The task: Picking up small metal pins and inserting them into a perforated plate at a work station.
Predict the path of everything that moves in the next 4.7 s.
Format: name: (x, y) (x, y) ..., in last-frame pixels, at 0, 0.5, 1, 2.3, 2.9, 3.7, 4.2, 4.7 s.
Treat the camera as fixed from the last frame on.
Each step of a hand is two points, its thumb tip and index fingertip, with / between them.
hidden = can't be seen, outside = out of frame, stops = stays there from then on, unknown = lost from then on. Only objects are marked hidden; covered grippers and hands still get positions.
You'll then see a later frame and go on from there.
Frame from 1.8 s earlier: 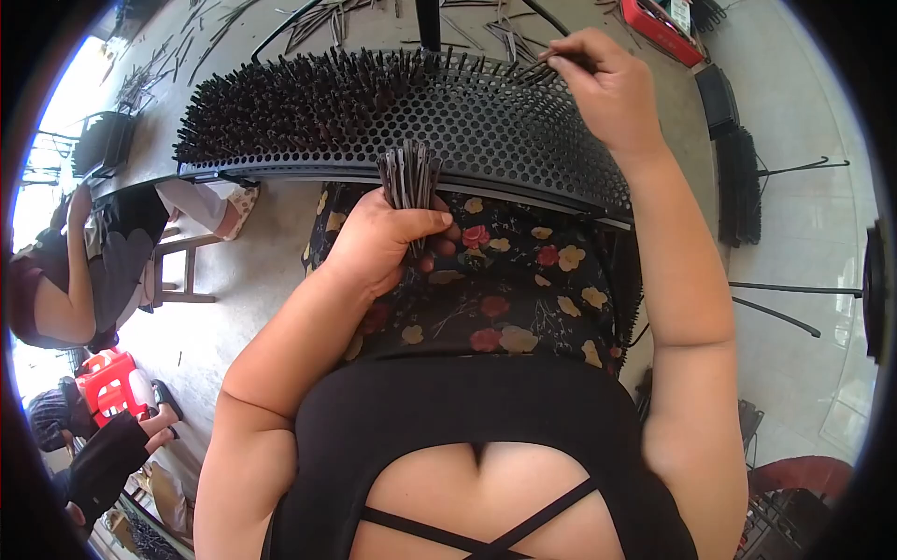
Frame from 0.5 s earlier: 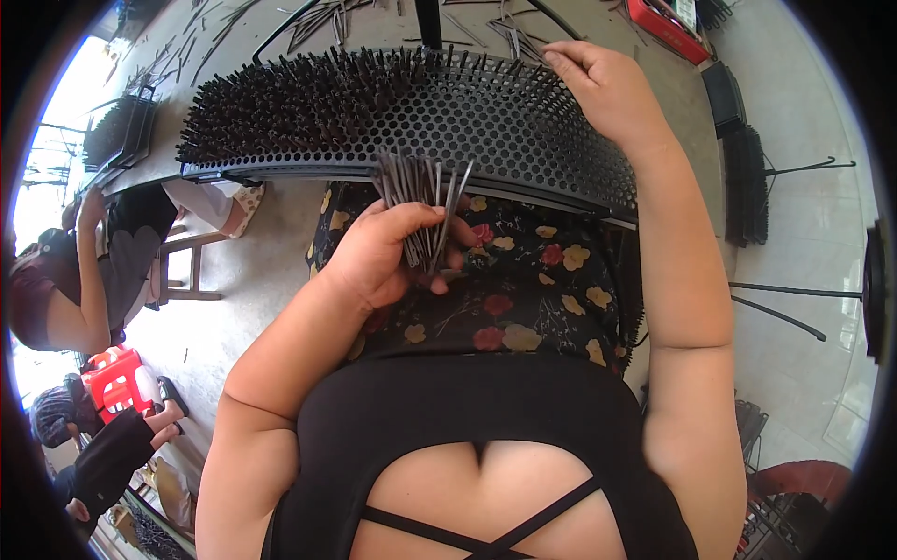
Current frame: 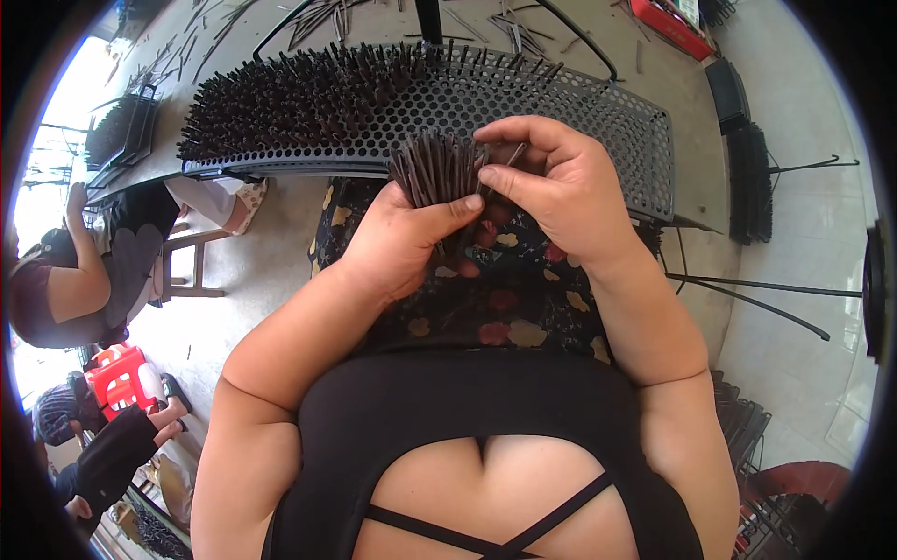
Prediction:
few dark metal pins: (502, 168) (600, 70) (601, 76) (589, 83) hidden hidden hidden hidden
few dark metal pins: hidden hidden hidden hidden (500, 172) (622, 82) (603, 83) (600, 92)
left hand: (477, 196)/(489, 183) (466, 197)/(469, 200) (461, 193)/(473, 200) (461, 212)/(468, 207) (487, 210)/(492, 197) (467, 210)/(471, 209) (467, 209)/(473, 206) unknown
right hand: (486, 172)/(481, 138) (631, 61)/(641, 52) (631, 66)/(636, 58) (602, 63)/(599, 50) (525, 168)/(522, 129) (646, 71)/(652, 59) (621, 64)/(615, 51) (630, 72)/(624, 56)

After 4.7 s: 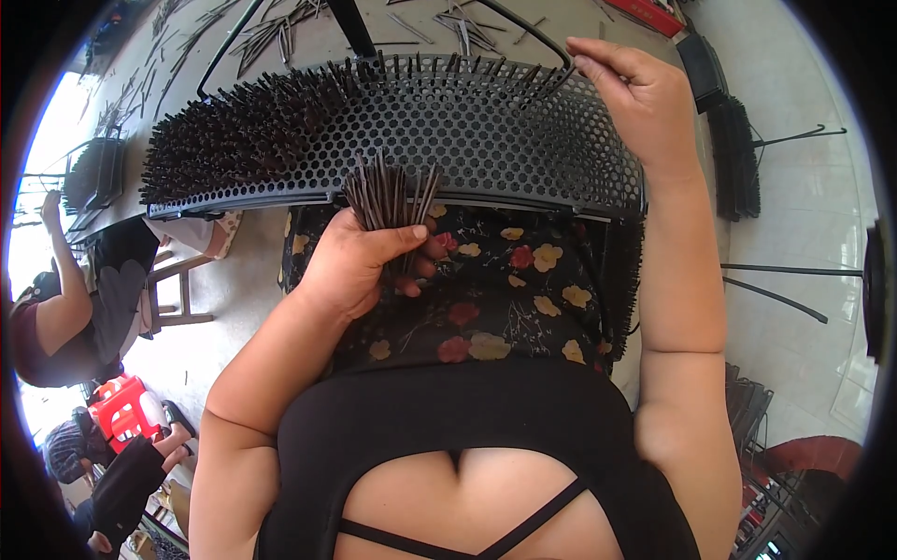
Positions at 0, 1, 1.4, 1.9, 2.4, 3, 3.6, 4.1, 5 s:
bundle of dark metal pins: (390, 203) (395, 197) (397, 197) (384, 199) (346, 193) (337, 188) (347, 189) stops
few dark metal pins: hidden (611, 77) (582, 82) hidden hidden hidden hidden hidden hidden
few dark metal pins: hidden hidden hidden (444, 186) (382, 179) (389, 173) (435, 70) (433, 48) (413, 56)
right hand: (585, 58)/(577, 41) (647, 71)/(661, 62) (603, 72)/(608, 62) (470, 168)/(461, 109) (391, 179)/(388, 146) (383, 173)/(378, 137) (459, 45)/(460, 25) (468, 31)/(471, 20) (445, 38)/(439, 29)

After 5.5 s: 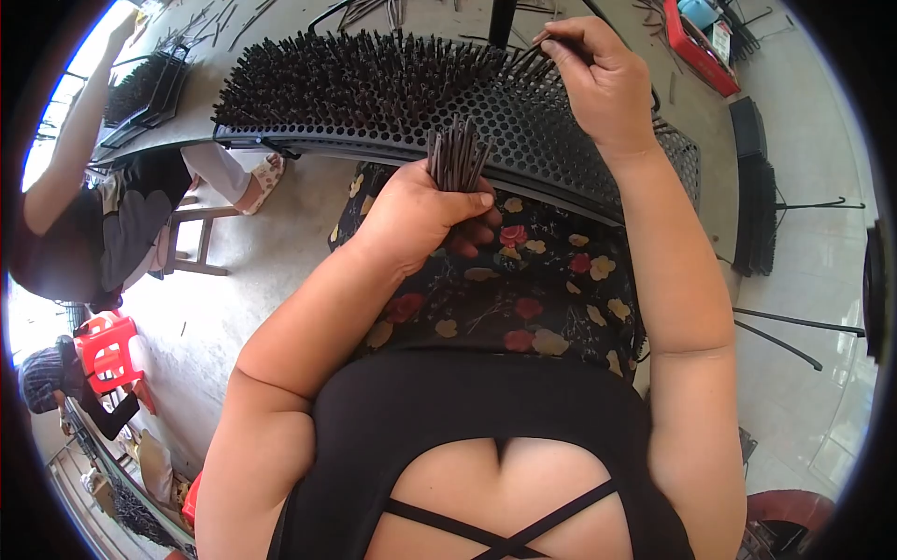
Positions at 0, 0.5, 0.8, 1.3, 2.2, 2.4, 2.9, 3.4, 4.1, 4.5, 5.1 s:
bundle of dark metal pins: (457, 162) (453, 163) (453, 161) (472, 173) (465, 166) (470, 164) (471, 165) (493, 175) (477, 179) (472, 188) (470, 189)
few dark metal pins: hidden hidden hidden hidden hidden hidden hidden (541, 164) (608, 89) (602, 87) (572, 57)
left hand: (487, 198)/(485, 194) (485, 197)/(483, 193) (485, 190)/(486, 189) (506, 199)/(516, 191) (500, 191)/(500, 196) (504, 191)/(504, 196) (504, 186)/(504, 195) (527, 192)/(544, 191) (508, 194)/(515, 196) (491, 189)/(515, 197) (488, 183)/(510, 192)
right hand: (547, 41)/(545, 29) (534, 52)/(530, 41) (533, 83)/(531, 59) (516, 173)/(512, 147) (603, 64)/(598, 53) (581, 78)/(577, 65) (547, 66)/(531, 45) (544, 178)/(552, 116) (644, 83)/(648, 74) (637, 81)/(640, 73) (587, 62)/(586, 48)

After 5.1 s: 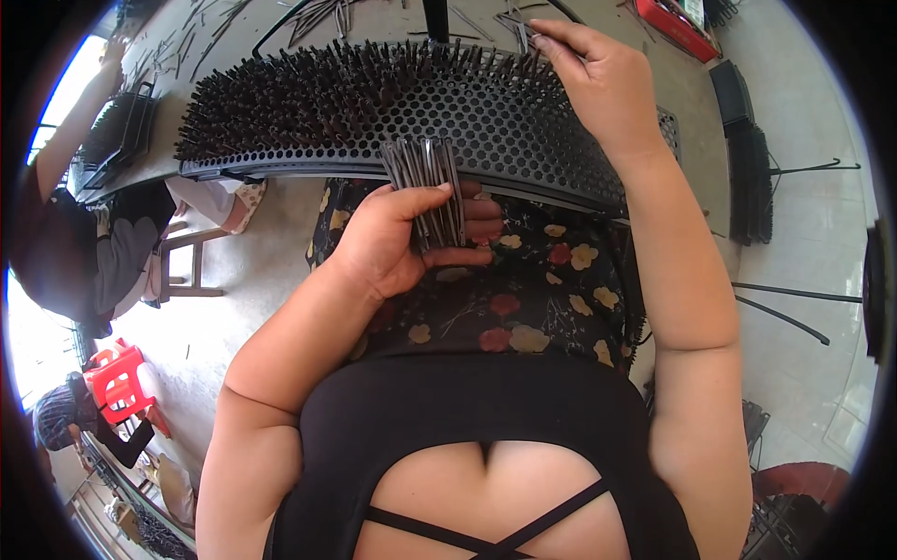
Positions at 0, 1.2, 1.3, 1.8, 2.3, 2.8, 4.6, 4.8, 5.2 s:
bundle of dark metal pins: (429, 192) (429, 189) (426, 188) (429, 184) (430, 182) (444, 181) (481, 181) (490, 188) (453, 189)
few dark metal pins: hidden hidden hidden hidden hidden hidden (525, 173) (550, 144) (602, 84)
left hand: (446, 183)/(473, 189) (456, 197)/(469, 200) (451, 198)/(464, 200) (454, 198)/(464, 198) (457, 196)/(466, 193) (475, 203)/(486, 197) (498, 199)/(510, 187) (508, 210)/(513, 205) (477, 193)/(498, 193)
right hand: (539, 41)/(538, 26) (526, 45)/(527, 35) (528, 33)/(534, 29) (523, 52)/(519, 37) (527, 80)/(521, 55) (586, 97)/(593, 75) (556, 152)/(549, 123) (658, 108)/(658, 83) (633, 87)/(633, 70)

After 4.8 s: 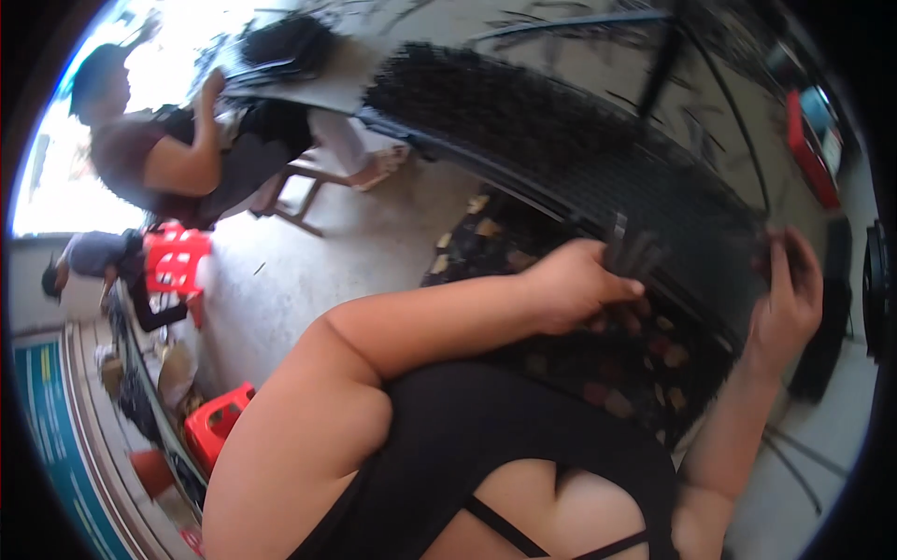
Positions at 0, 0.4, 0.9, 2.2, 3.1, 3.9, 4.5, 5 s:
bundle of dark metal pins: (631, 262) (604, 251) (607, 257) (604, 253) (596, 243) (596, 242) (611, 254) (607, 254)
few dark metal pins: (692, 246) (747, 210) (748, 212) hidden hidden hidden hidden hidden
left hand: (638, 287)/(643, 284) (622, 264)/(634, 269) (623, 268)/(633, 277) (615, 274)/(623, 274) (615, 262)/(622, 269) (615, 263)/(621, 271) (626, 270)/(632, 281) (625, 271)/(632, 281)
right hand: (780, 245)/(786, 224) (768, 221)/(773, 207) (774, 225)/(777, 212) (735, 218)/(740, 197) (786, 229)/(791, 218) (764, 209)/(765, 188) (698, 293)/(711, 274) (779, 224)/(791, 221)

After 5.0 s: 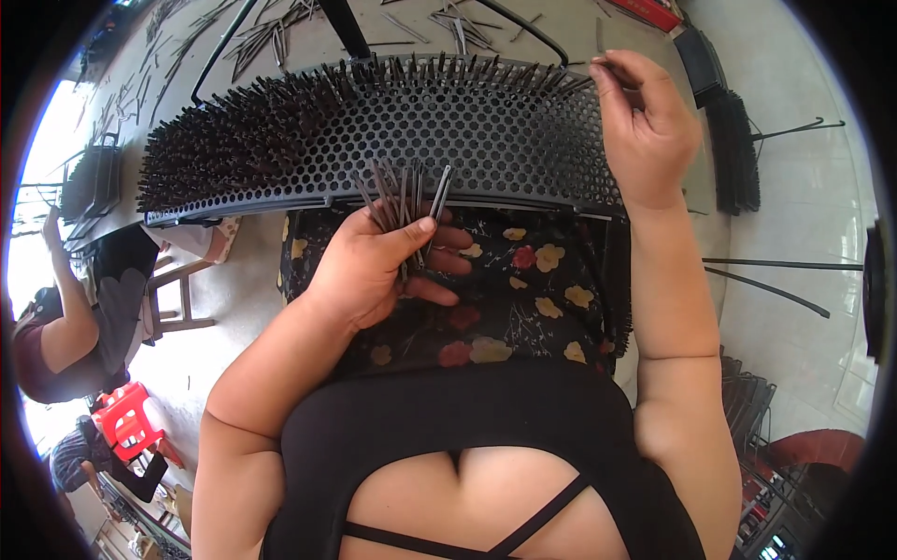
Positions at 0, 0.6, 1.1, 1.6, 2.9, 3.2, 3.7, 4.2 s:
bundle of dark metal pins: (402, 210) (420, 216) (403, 204) (403, 204) (378, 196) (359, 195) (366, 199) (369, 197)
few dark metal pins: hidden (479, 200) (608, 78) (601, 75) (371, 42) hidden hidden hidden
left hand: (429, 217)/(449, 219) (450, 223)/(467, 215) (430, 218)/(447, 217) (428, 220)/(445, 219) (399, 208)/(418, 212) (382, 202)/(401, 204) (391, 216)/(406, 214) (379, 209)/(403, 210)
right hand: (596, 66)/(609, 54) (478, 207)/(485, 171) (616, 75)/(632, 47) (599, 77)/(615, 45) (362, 53)/(362, 29) (371, 143)/(362, 107) (425, 35)/(428, 20) (399, 28)/(394, 9)

